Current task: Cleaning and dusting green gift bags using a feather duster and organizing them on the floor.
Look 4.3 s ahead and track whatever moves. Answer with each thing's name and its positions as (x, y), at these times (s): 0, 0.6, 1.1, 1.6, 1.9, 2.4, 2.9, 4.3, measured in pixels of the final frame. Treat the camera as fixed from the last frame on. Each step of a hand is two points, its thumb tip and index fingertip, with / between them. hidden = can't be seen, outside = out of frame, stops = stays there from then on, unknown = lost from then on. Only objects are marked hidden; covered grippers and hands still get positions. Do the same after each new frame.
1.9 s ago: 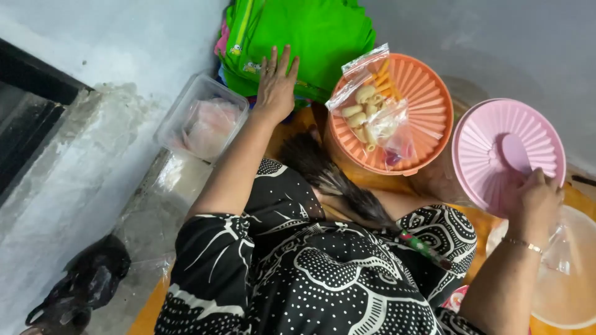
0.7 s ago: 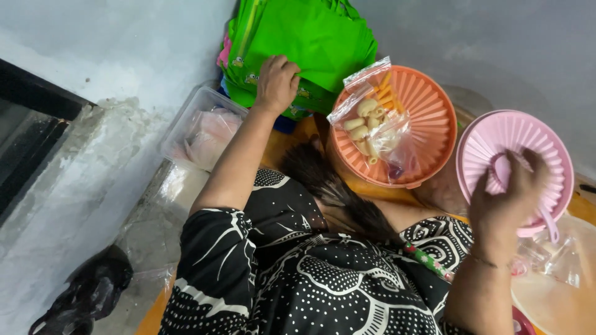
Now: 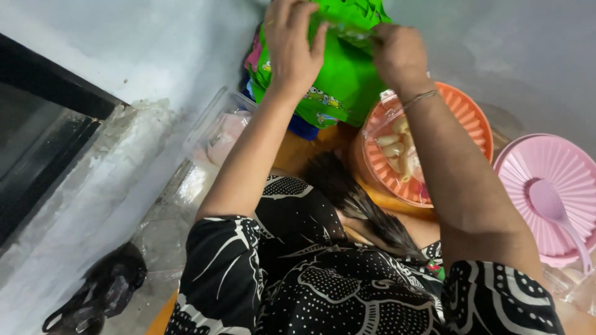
green Keroppi gift bag: (340, 23) (324, 61) (445, 105) outside (565, 230) (566, 237) (558, 226) (563, 220)
dark feather duster: (368, 212) (368, 212) (368, 212) (368, 212) (368, 212) (368, 212) (368, 212) outside
pink plastic spoon: (559, 216) (559, 216) (559, 216) outside outside outside outside outside
left hand: (326, 26)/(317, 8) (315, 71)/(307, 53) (451, 108)/(461, 114) outside (540, 225)/(548, 210) (524, 242)/(519, 201) (517, 236)/(495, 185) (518, 208)/(514, 204)
right hand: (376, 42)/(375, 39) (335, 114)/(330, 91) (539, 176)/(560, 150) outside outside outside outside outside

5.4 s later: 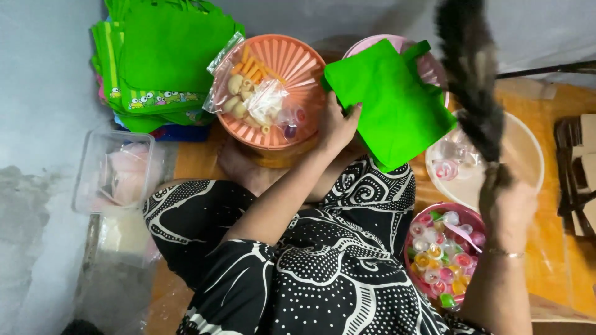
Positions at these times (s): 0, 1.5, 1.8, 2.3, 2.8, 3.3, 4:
green Keroppi gift bag: (391, 102) (385, 96) (395, 93) (410, 89) (402, 90) (399, 95) (413, 93)
dark feather duster: (477, 98) (437, 139) (536, 150) (405, 124) (424, 99) (442, 92) (426, 109)
left hand: (359, 107)/(345, 90) (377, 88)/(369, 63) unknown
right hand: (489, 167)/(492, 176) (470, 213)/(465, 223) (527, 230)/(513, 235) (467, 202)/(469, 198) (481, 180)/(486, 181) (489, 175)/(496, 175) (480, 172)/(486, 178)

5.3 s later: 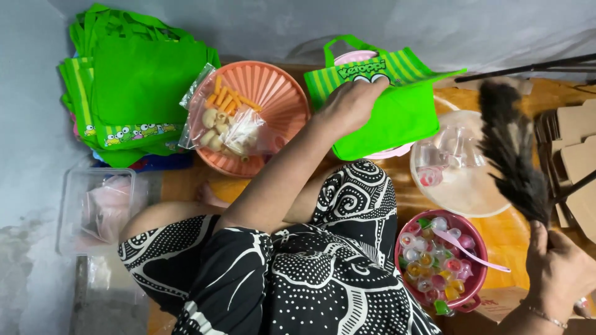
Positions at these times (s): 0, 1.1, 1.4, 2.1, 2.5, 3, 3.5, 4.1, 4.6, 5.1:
green Keroppi gift bag: (384, 104) (382, 120) (376, 115) (354, 115) (354, 113) (357, 110) (381, 130) (380, 130) (376, 118) (374, 115)
dark feather duster: (514, 163) (504, 117) (387, 137) (411, 119) (398, 118) (414, 122) (449, 107) (453, 110) (489, 109) (481, 137)
left hand: (369, 97)/(376, 92) (374, 166)/(382, 148) (358, 163)/(360, 156) (315, 120)/(297, 88) (309, 116)/(291, 78) (344, 120)/(349, 112) (349, 138)/(352, 125) (340, 143)/(335, 145) (321, 104)/(316, 95) (414, 166)/(403, 146)
right hand: (539, 223)/(547, 236) (524, 172)/(533, 190) (458, 178)/(468, 188) (438, 188)/(435, 198) (424, 191)/(422, 201) (434, 196)/(427, 204) (498, 163)/(502, 181) (500, 183)/(509, 204) (510, 186)/(506, 198) (496, 218)/(482, 228)

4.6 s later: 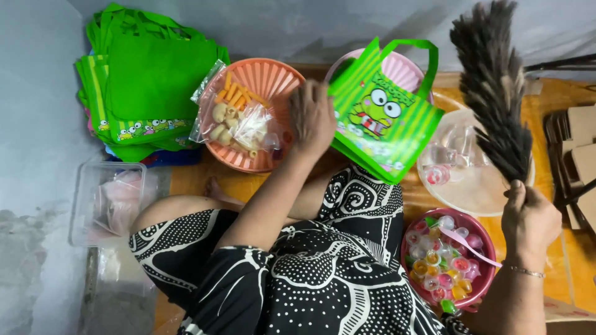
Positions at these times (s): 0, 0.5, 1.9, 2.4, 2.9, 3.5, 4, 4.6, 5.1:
green Keroppi gift bag: (384, 114) (382, 112) (383, 107) (382, 110) (381, 112) (373, 113) (412, 72) (390, 96) (420, 93)
dark feather duster: (498, 107) (490, 134) (521, 129) (515, 125) (509, 125) (443, 120) (576, 136) (517, 92) (505, 59)
left hand: (330, 99)/(325, 90) (421, 163)/(410, 142) (355, 105)/(360, 93) (348, 104)/(352, 88) (346, 102)/(350, 85) (353, 102)/(357, 90) (419, 123)/(434, 120) (365, 138)/(378, 137) (384, 135)/(377, 137)
right hand: (518, 184)/(514, 197) (504, 216)/(489, 226) (533, 204)/(533, 223) (525, 201)/(526, 217) (522, 201)/(525, 219) (484, 200)/(488, 211) (576, 213)/(561, 218) (527, 167)/(524, 184) (488, 132)/(465, 137)

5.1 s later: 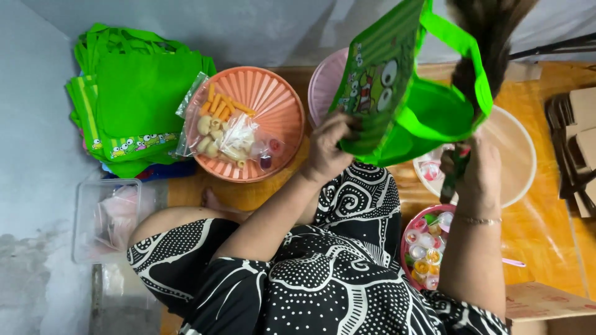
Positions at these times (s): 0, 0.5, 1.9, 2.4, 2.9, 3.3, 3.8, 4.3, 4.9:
green Keroppi gift bag: (400, 93) (389, 113) (379, 119) (406, 43) (468, 107) (404, 66) (378, 46) (458, 56) (429, 53)
dark feather duster: (484, 51) (447, 65) (520, 76) (423, 168) (431, 166) (439, 164) (411, 160) (442, 156) (407, 161)
left hand: (367, 138)/(359, 141) (376, 166)/(367, 160) (340, 128)/(338, 115) (398, 70)/(408, 51) (380, 187)/(389, 179) (325, 177)/(310, 91) (394, 124)/(409, 67) (388, 171)/(416, 131) (380, 145)/(409, 134)
right hand: (474, 126)/(452, 132) (423, 141)/(433, 149) (482, 155)/(481, 165) (453, 229)/(443, 240) (435, 195)/(415, 205) (430, 192)/(414, 203) (416, 192)/(412, 199) (419, 175)/(402, 187) (403, 184)/(398, 196)

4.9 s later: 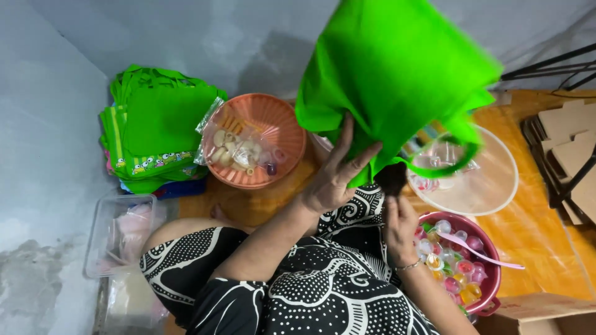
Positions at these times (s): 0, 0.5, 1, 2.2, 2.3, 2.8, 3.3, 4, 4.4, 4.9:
green Keroppi gift bag: (396, 82) (370, 89) (358, 104) (388, 96) (392, 94) (353, 136) (377, 129) (330, 112) (324, 134) (335, 133)
dark feather duster: (391, 177) (385, 172) (397, 180) (505, 142) (525, 137) (408, 108) (442, 73) (244, 165) (307, 88) (451, 117)
left hand: (361, 161)/(383, 149) (366, 140)/(382, 99) (323, 108)/(284, 81) unknown
right hand: (389, 198)/(386, 210) (388, 204)/(393, 214) (399, 205)/(400, 219) (494, 220)/(492, 234) (503, 220)/(497, 229) (392, 193)/(417, 180) (424, 142)/(431, 135) (329, 168)/(327, 149) (359, 163)/(362, 158) (469, 172)/(467, 160)

